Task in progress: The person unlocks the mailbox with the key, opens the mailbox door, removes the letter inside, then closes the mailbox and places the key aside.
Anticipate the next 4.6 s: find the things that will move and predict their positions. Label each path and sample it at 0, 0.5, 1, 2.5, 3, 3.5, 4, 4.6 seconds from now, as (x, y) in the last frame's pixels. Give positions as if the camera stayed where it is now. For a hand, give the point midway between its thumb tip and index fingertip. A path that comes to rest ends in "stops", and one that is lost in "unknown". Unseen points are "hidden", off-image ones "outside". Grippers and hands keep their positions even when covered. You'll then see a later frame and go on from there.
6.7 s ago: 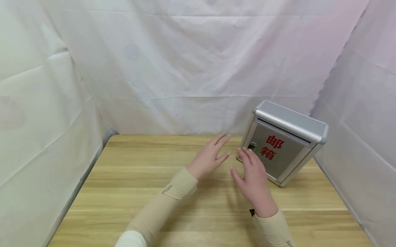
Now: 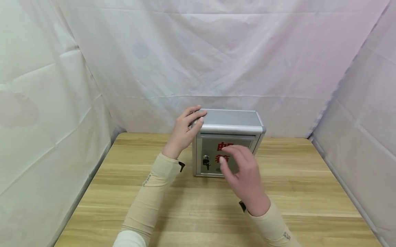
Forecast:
right hand: (223, 155) (206, 166) (206, 167) (206, 167) (206, 167) (208, 168) (210, 172) (208, 157)

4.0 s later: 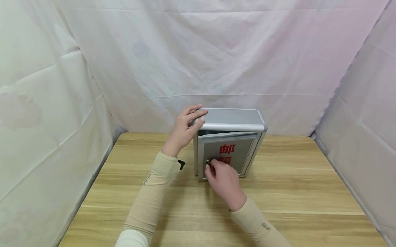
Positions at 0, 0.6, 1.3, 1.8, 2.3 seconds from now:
bunch of black-headed keys: (209, 165) hidden hidden (221, 191) (221, 191)
right hand: (211, 171) (210, 157) (203, 146) (213, 163) (236, 178)

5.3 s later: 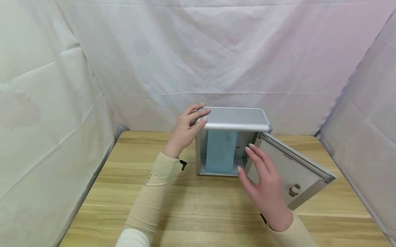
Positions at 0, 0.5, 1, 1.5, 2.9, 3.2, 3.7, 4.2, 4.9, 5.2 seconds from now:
light blue envelope: (221, 151) (221, 151) (221, 151) (221, 151) (221, 151) (220, 151) (217, 151) (221, 150) (226, 153) (231, 162)
right hand: (243, 160) (235, 150) (233, 149) (232, 149) (233, 149) (232, 149) (230, 153) (236, 153) (245, 159) (249, 167)

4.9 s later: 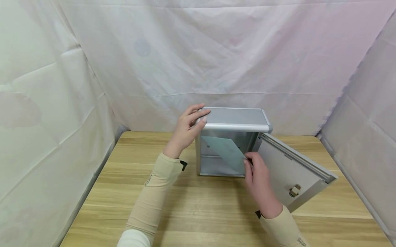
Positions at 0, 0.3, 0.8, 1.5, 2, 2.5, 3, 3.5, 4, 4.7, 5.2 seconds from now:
light blue envelope: (226, 154) (231, 163) (232, 179) (226, 193) (230, 203) (230, 201) (229, 196) stops
right hand: (245, 159) (249, 168) (244, 181) (233, 196) (224, 210) (223, 216) (222, 210) (222, 210) (219, 208) (220, 185) (245, 167)

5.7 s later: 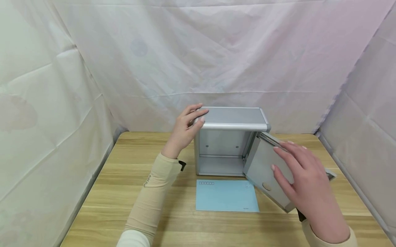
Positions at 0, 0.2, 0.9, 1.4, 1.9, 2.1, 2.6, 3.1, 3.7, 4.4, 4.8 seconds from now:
right hand: (275, 159) (278, 160) (297, 167) (279, 186) (248, 184) (237, 178) (219, 161) (213, 146) (211, 138) stops

